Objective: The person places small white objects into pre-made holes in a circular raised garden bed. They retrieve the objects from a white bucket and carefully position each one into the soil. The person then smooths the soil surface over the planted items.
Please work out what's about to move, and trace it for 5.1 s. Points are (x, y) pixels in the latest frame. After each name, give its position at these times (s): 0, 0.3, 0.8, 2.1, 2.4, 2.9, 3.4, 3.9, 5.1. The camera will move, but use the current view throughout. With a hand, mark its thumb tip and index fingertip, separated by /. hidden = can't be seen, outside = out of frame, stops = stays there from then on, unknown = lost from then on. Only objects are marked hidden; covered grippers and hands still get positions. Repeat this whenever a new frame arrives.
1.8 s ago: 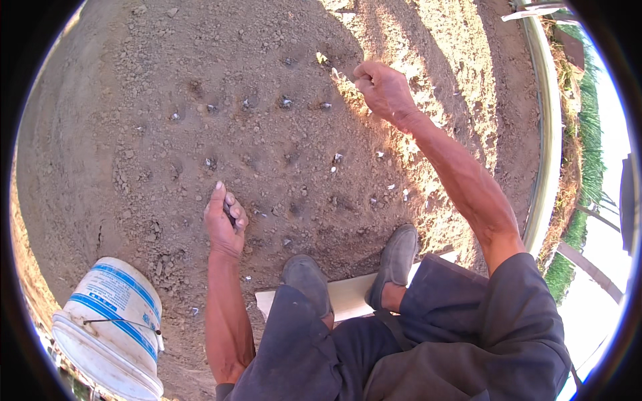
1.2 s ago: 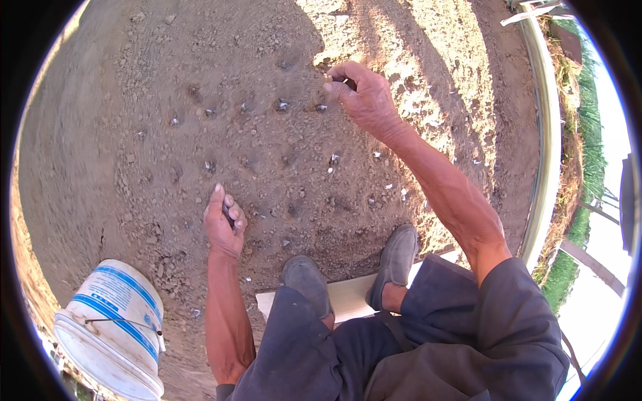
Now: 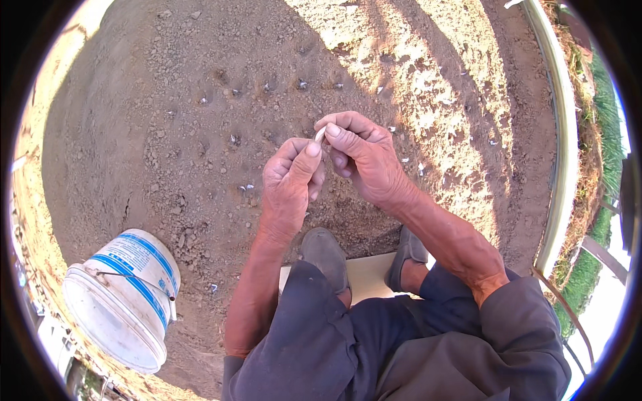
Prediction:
pale garlic clove: (320, 134) (317, 143) (319, 150) (308, 162) (306, 167) (309, 170) (308, 170) (307, 169) (316, 171)
left hand: (311, 144)/(324, 155) (306, 152)/(314, 158) (308, 158)/(316, 160) (295, 167)/(308, 169) (292, 171)/(306, 173) (295, 172)/(308, 175) (294, 172)/(307, 178) (294, 173)/(307, 174) (307, 176)/(308, 172)
right hand: (333, 127)/(321, 130) (333, 133)/(321, 139) (334, 143)/(323, 147) (324, 158)/(313, 158) (322, 167)/(310, 166) (326, 172)/(313, 167) (324, 170)/(311, 167) (326, 170)/(313, 167) (327, 167)/(320, 165)

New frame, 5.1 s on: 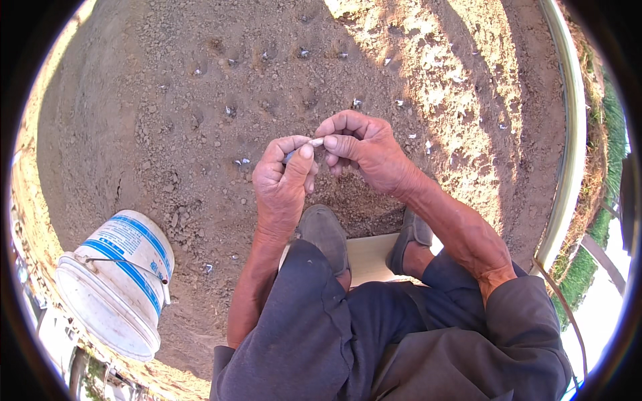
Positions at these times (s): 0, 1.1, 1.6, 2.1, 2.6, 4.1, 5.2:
pale garlic clove: (317, 142) (317, 146) (316, 147) (309, 148) stops
left hand: (307, 147)/(308, 143) (309, 151)/(308, 144) (310, 152)/(310, 145) (297, 149)/(301, 144) (296, 153)/(305, 152) (295, 155)/(305, 159) (295, 156)/(310, 163)
right hand: (329, 138)/(322, 136) (327, 144)/(320, 140) (327, 145)/(318, 143) (318, 152)/(314, 147) (319, 155)/(313, 148) (322, 149)/(317, 151) (322, 152)/(318, 157)

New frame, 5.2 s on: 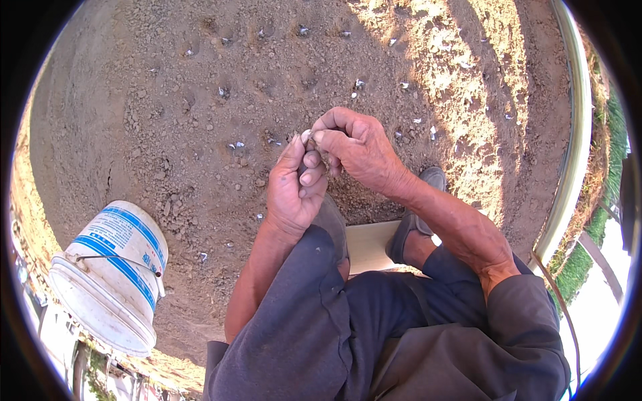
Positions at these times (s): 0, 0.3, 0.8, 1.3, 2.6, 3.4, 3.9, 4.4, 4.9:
pale garlic clove: (306, 135) (307, 135) (341, 63) hidden hidden hidden hidden hidden hidden
handful of garlic cloves: hidden hidden hidden hidden hidden hidden hidden (222, 195) (266, 158)
left hand: (292, 138)/(309, 146) (296, 138)/(310, 147) (288, 132)/(298, 137) (244, 133)/(251, 136) (256, 188)/(258, 166) (118, 280)/(128, 270) (76, 304)/(83, 295) (199, 160)/(219, 169) (241, 139)/(258, 123)
right hand: (323, 135)/(318, 140) (323, 136)/(317, 140) (352, 63)/(349, 66) outside (324, 193)/(321, 185) (303, 235)/(306, 230) (300, 227)/(301, 224) (298, 168)/(300, 161) (293, 166)/(283, 144)

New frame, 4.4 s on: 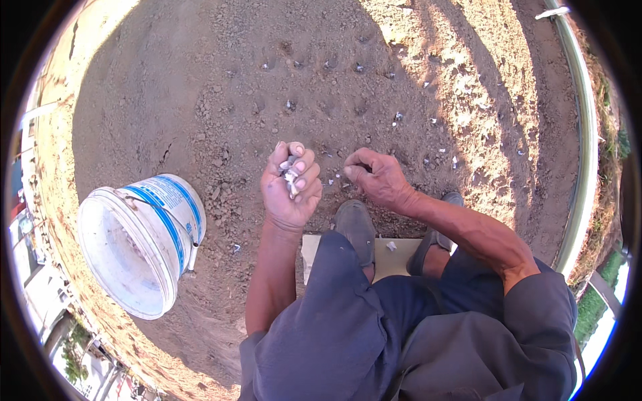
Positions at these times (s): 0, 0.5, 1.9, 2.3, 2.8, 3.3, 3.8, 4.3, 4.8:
handful of garlic cloves: (291, 175) (326, 160) (306, 143) (302, 131) (311, 131) stops
small garlic clove: hidden hidden (365, 104) (367, 97) (342, 31) hidden hidden hidden hidden
left hand: (277, 146)/(295, 153) (307, 142)/(325, 131) (292, 127)/(305, 120) (297, 113)/(303, 118) (306, 115)/(313, 119) (304, 116)/(321, 111) (300, 115)/(319, 108) (301, 116)/(319, 110) (301, 118)/(315, 116)
right hand: (348, 174)/(350, 170) (347, 168)/(343, 149) (371, 99)/(361, 101) (374, 90)/(370, 93) (343, 33)/(342, 32) (335, 29)/(335, 26) (325, 128)/(323, 121) (324, 134)/(318, 123) (320, 61)/(322, 63)

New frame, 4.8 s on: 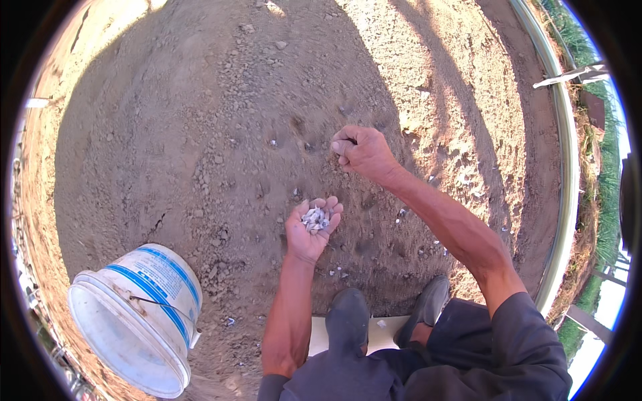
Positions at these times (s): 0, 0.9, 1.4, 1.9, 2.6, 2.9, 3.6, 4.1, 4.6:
handful of garlic cloves: (315, 220) (319, 218) (315, 217) (285, 223) (262, 221) (263, 216) (264, 216) (267, 215) (268, 219)
small garlic clove: hidden hidden hidden (328, 181) hidden hidden (277, 102) stops
left hand: (304, 202)/(319, 203) (302, 199)/(326, 195) (299, 198)/(323, 192) (270, 207)/(285, 198) (243, 208)/(259, 198) (240, 206)/(260, 191) (244, 203)/(256, 195) (251, 204)/(262, 196) (254, 205)/(264, 204)
right hand: (333, 146)/(334, 147) (315, 120)/(313, 114) (338, 220)/(335, 211) (331, 182)/(331, 180) (275, 102)/(273, 95) (275, 115)/(271, 108) (279, 207)/(270, 199) (277, 200)/(274, 194) (247, 98)/(243, 96)

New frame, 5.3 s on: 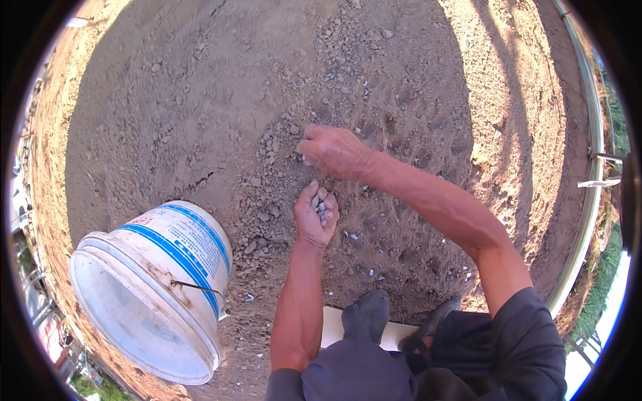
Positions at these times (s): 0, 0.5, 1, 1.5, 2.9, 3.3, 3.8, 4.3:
left hand: (311, 183)/(318, 196) (313, 182)/(318, 196) (313, 186)/(319, 201) (309, 186)/(318, 200) (298, 184)/(320, 185) (308, 179)/(316, 196) (308, 181)/(319, 203) (303, 185)/(315, 205)
right hand: (311, 152)/(310, 147) (313, 148)/(315, 143) (350, 46)/(344, 43) (343, 36)/(348, 37) (317, 198)/(314, 192) (332, 171)/(332, 166) (378, 54)/(381, 54) (373, 52)/(374, 55)

